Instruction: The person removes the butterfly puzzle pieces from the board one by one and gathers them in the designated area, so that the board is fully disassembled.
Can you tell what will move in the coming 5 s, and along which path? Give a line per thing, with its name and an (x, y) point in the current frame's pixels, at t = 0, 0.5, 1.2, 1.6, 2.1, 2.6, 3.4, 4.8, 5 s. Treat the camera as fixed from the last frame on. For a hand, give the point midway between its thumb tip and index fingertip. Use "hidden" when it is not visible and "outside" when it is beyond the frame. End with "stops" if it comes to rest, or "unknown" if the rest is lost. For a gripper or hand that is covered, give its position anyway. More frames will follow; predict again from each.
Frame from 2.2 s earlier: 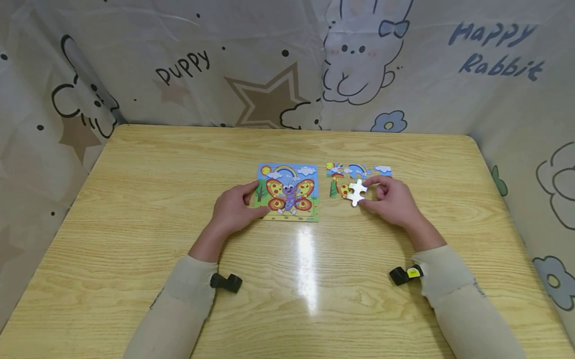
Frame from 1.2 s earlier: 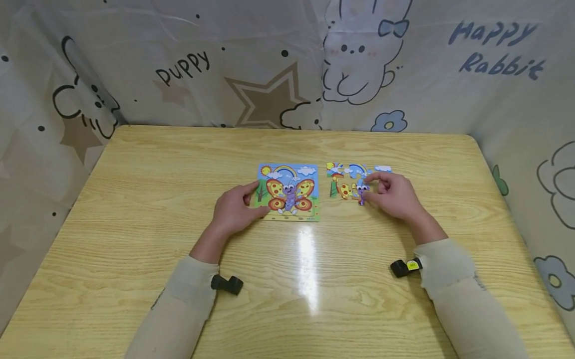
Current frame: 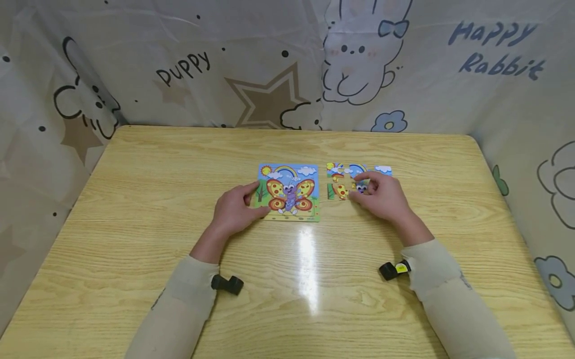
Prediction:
right hand: (349, 187) (356, 191) (331, 188) (312, 189) (299, 190) (298, 190) (299, 191) (298, 195) (298, 197)

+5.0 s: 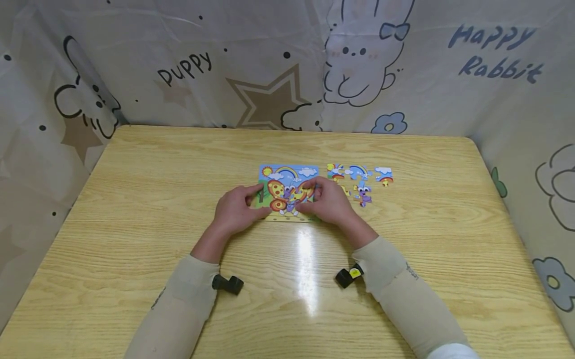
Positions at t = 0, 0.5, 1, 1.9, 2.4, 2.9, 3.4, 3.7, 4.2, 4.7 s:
puzzle piece with yellow upper wing: (302, 193) (301, 194) (303, 195) (324, 197) (343, 195) (359, 195) (372, 195) (380, 193) stops
right hand: (299, 197) (300, 199) (302, 201) (325, 198) (344, 197) (360, 197) (373, 195) (380, 194) stops

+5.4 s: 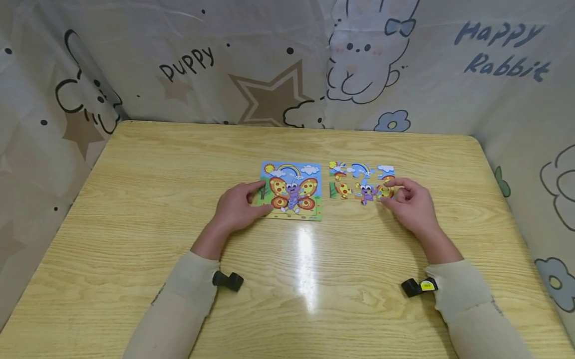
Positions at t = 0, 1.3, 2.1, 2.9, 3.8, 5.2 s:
right hand: (379, 191) (321, 185) (282, 192) (278, 200) stops

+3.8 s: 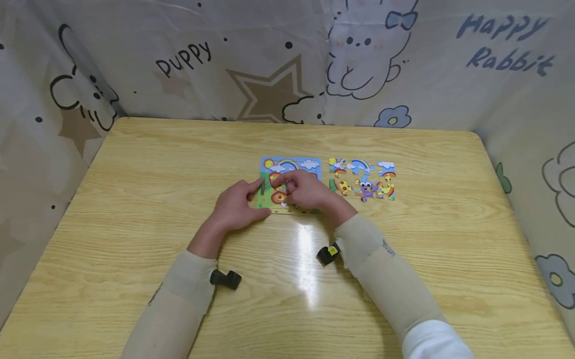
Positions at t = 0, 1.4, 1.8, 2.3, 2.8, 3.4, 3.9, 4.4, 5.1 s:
green corner puzzle piece with red wing: (272, 200) (271, 199) (271, 199) (274, 198) (275, 199) (292, 199) (308, 205) (326, 210) (340, 215)
right hand: (279, 194) (276, 196) (276, 200) (282, 195) (282, 195) (298, 195) (315, 202) (329, 208) (344, 211)

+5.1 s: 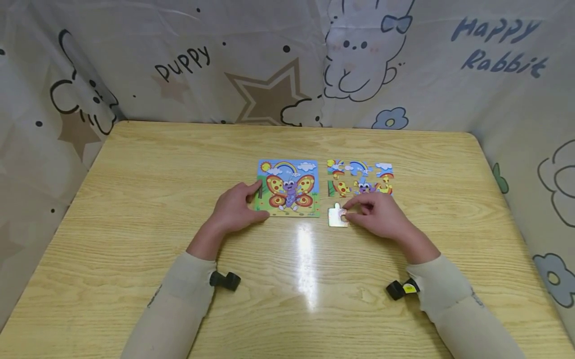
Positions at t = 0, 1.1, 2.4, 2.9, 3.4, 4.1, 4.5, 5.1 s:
puzzle piece with butterfly lower body: (289, 205) (289, 205) (287, 202) (286, 203) (293, 206) (325, 208) (338, 209) (351, 211)
right hand: (343, 212) (301, 199) (293, 201) (291, 206) (297, 207) (328, 209) (341, 210) (354, 213)

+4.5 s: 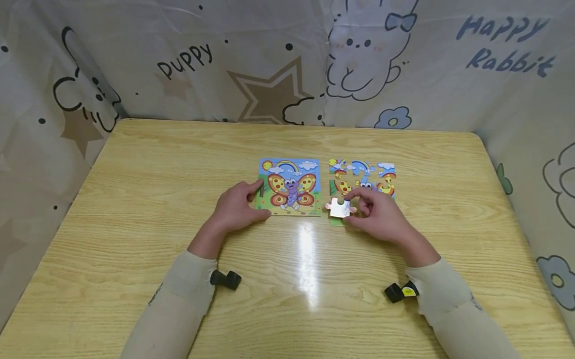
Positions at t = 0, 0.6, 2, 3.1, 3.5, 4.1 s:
puzzle piece with butterfly lower body: (340, 208) (353, 211) (367, 215) hidden hidden hidden
right hand: (343, 210) (356, 213) (367, 218) (337, 208) (329, 206) (316, 203)

